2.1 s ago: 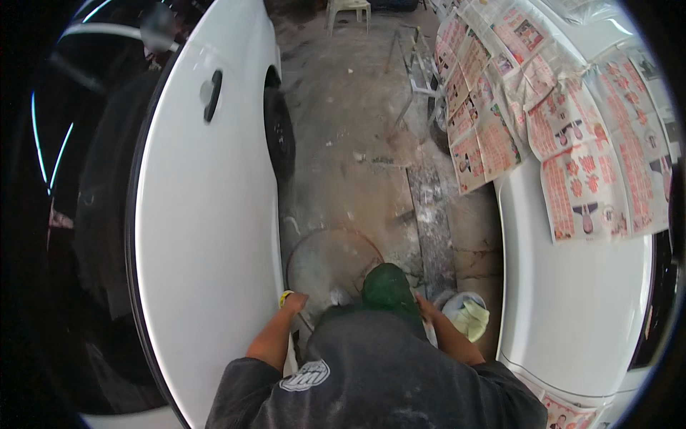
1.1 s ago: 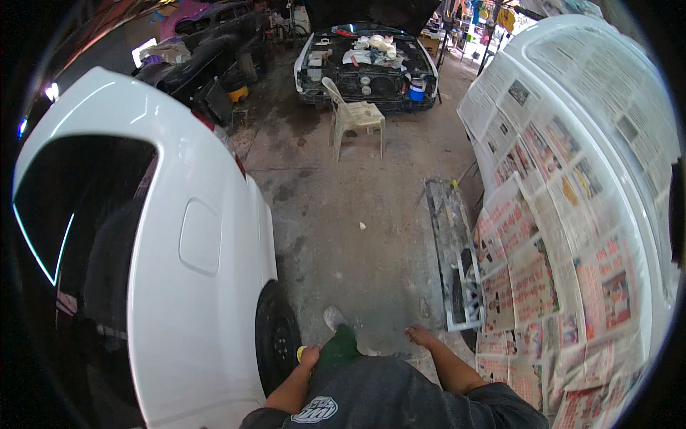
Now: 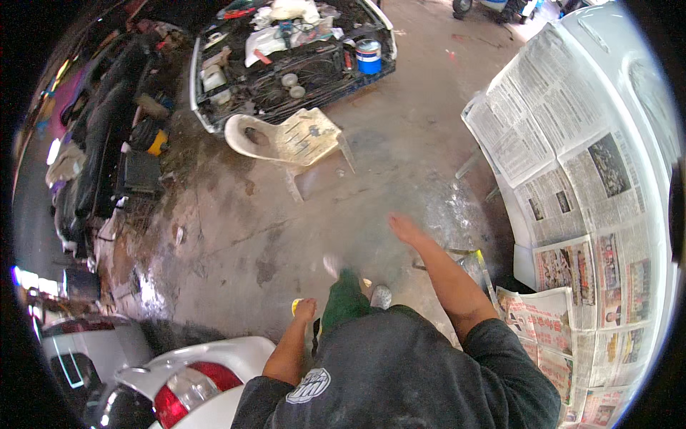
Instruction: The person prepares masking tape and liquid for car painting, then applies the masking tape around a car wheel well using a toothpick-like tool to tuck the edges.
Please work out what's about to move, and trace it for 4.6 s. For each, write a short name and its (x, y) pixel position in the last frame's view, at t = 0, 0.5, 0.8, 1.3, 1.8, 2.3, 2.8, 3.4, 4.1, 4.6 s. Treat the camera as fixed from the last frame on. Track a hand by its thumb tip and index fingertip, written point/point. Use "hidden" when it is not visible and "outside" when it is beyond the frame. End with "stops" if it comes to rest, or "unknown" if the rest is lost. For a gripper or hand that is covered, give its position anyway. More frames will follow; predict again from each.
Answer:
roll of masking tape: (297, 307) (290, 202) (313, 137) (400, 84) (415, 51) (411, 37) (404, 29) (398, 3) hidden hidden
left hand: (316, 307)/(316, 305) (309, 210)/(311, 210) (329, 145)/(331, 148) (414, 92)/(405, 96) (426, 59)/(421, 59) (421, 42)/(420, 43) (417, 29)/(415, 33) (408, 4)/(406, 6) outside outside
right hand: (388, 222)/(389, 225) (427, 273)/(432, 280) (415, 270)/(413, 279) (472, 144)/(469, 151) (478, 110)/(478, 116) (483, 68)/(484, 73) (448, 7)/(448, 10) (453, 16)/(455, 19) outside outside

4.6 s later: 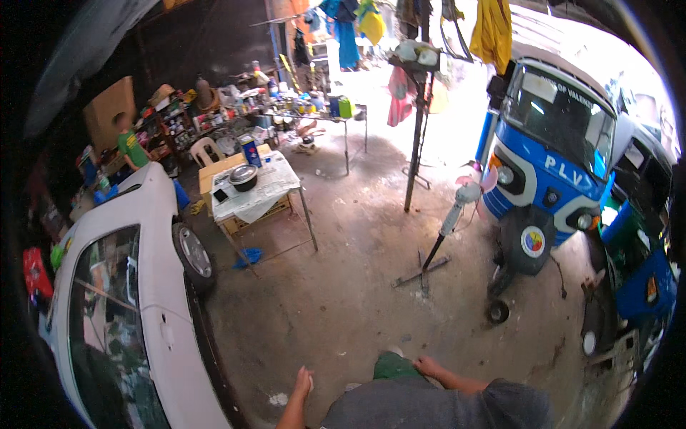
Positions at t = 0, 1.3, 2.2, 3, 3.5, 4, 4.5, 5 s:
roll of masking tape: hidden (287, 219) (231, 208) (233, 188) (235, 191) (235, 196) (234, 194) (229, 194)
left hand: (314, 368)/(310, 364) (285, 225)/(287, 218) (223, 211)/(222, 209) (229, 194)/(228, 195) (236, 201)/(236, 204) (239, 208)/(239, 211) (230, 199)/(229, 202) (224, 198)/(224, 199)
right hand: (415, 363)/(420, 365) (289, 217)/(286, 219) (230, 217)/(228, 214) (238, 187)/(234, 188) (243, 190)/(237, 193) (243, 193)/(237, 199) (239, 194)/(234, 199) (232, 192)/(230, 198)

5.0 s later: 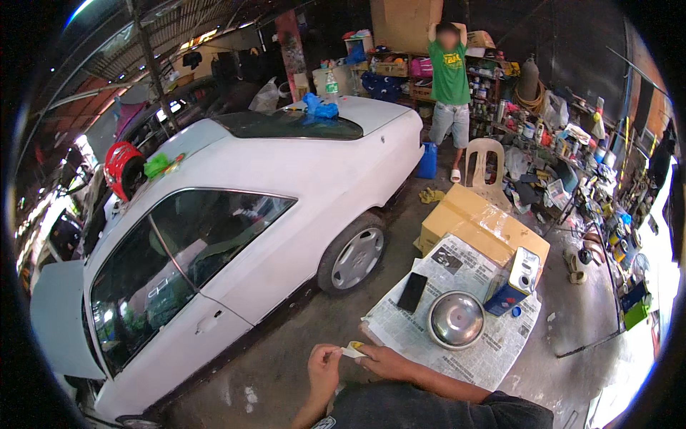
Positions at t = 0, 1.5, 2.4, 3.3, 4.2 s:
roll of masking tape: (358, 350) (355, 365) outside hidden (188, 368)
short strip of masking tape: (347, 352) (231, 333) (199, 416) hidden (196, 357)
left hand: (339, 352)/(338, 351) (214, 356)/(221, 347) (208, 426)/(203, 422) (198, 398)/(196, 398) (184, 361)/(190, 357)
right hand: (357, 360)/(355, 351) (358, 363)/(359, 368) (247, 393)/(253, 394) (240, 364)/(243, 363) (195, 360)/(203, 358)

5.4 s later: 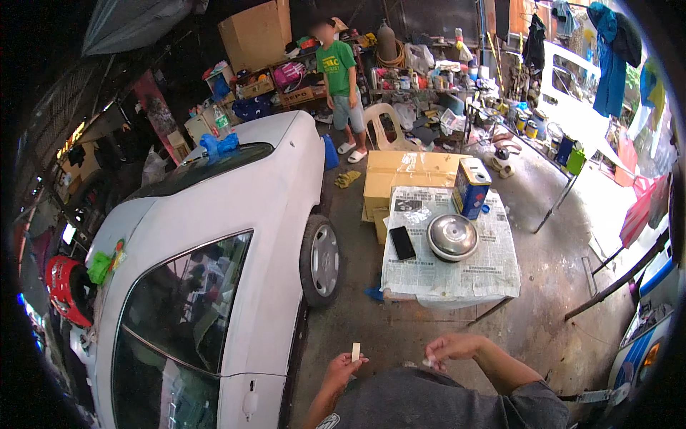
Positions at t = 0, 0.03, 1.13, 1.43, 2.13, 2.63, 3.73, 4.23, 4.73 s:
roll of masking tape: (356, 353) (356, 351) (357, 386) (366, 384) outside outside (528, 359) (495, 370) (417, 397)
short strip of masking tape: (429, 363) (430, 367) (404, 338) (370, 366) outside outside (549, 352) (519, 361) (443, 391)
left hand: (359, 362)/(359, 355) (359, 360)/(359, 354) (366, 384)/(356, 381) (360, 375)/(363, 371) outside outside (549, 355)/(545, 355) (520, 364)/(516, 364) (446, 394)/(443, 392)
right hand: (429, 357)/(433, 364) (430, 361)/(434, 367) (417, 347)/(412, 343) (391, 364)/(384, 362) outside outside (541, 337)/(540, 339) (535, 350)/(535, 349) (476, 362)/(473, 359)

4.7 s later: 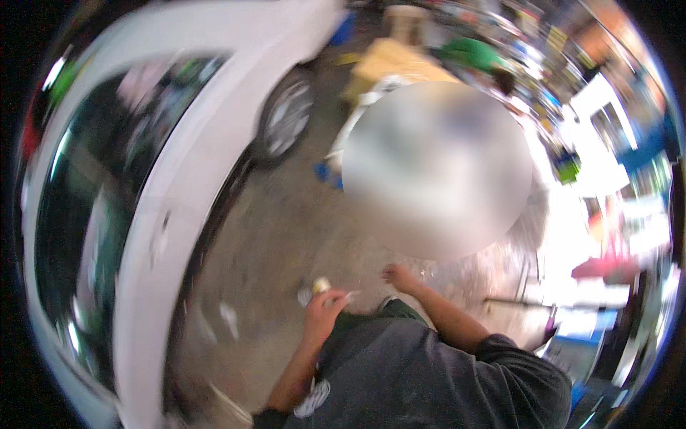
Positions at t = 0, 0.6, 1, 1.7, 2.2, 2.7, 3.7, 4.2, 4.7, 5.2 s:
roll of masking tape: (322, 286) (468, 270) (523, 263) (541, 193) (534, 164) (544, 139) (541, 125) (521, 94) (511, 80) (505, 70)
short strip of masking tape: (352, 294) (476, 289) (525, 283) (545, 208) (542, 179) (551, 153) (549, 136) (529, 103) (519, 89) (513, 79)
left hand: (353, 300)/(351, 296) (475, 288)/(471, 286) (524, 280)/(521, 279) (545, 206)/(542, 206) (541, 175)/(537, 175) (550, 149)/(547, 150) (548, 133)/(545, 134) (528, 101)/(526, 102) (517, 87)/(515, 87) (511, 76)/(509, 77)
right hand: (395, 285)/(394, 280) (446, 346)/(447, 346) (464, 332)/(461, 334) (508, 279)/(505, 283) (510, 249)/(508, 253) (520, 221)/(518, 224) (531, 178)/(530, 185) (535, 75)/(533, 76) (530, 55)/(527, 55) (522, 44)/(518, 45)

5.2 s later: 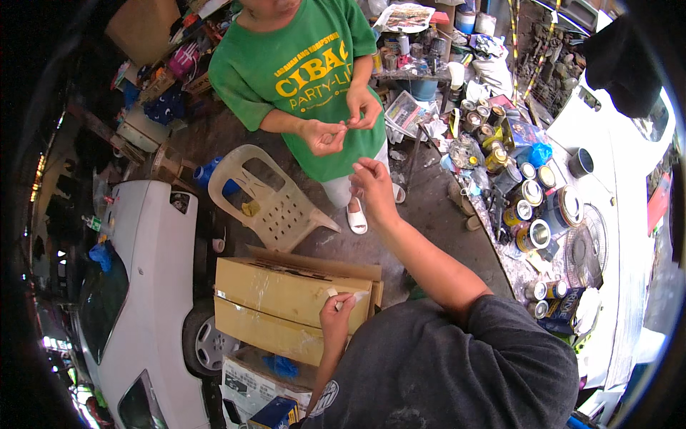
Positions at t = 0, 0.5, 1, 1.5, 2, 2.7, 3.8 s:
roll of masking tape: (332, 294) (334, 294) (330, 297) (343, 292) (350, 295) (359, 288) (356, 298)
short strip of masking tape: (359, 296) (362, 294) (357, 297) (369, 298) (376, 303) (382, 299) (382, 308)
thin toothpick-like stick: hidden (340, 148) (349, 143) (415, 184) (454, 217) (492, 247) (473, 261)
left hand: (351, 299)/(350, 296) (353, 298)/(353, 296) (349, 301)/(349, 298) (360, 301)/(359, 298) (367, 304)/(366, 301) (375, 300)/(373, 296) (372, 310)/(371, 308)
right hand: (358, 165)/(359, 161) (346, 149)/(348, 141) (358, 141)/(355, 140) (415, 190)/(420, 171) (458, 224)/(451, 203) (498, 248)/(496, 241) (476, 259)/(477, 246)

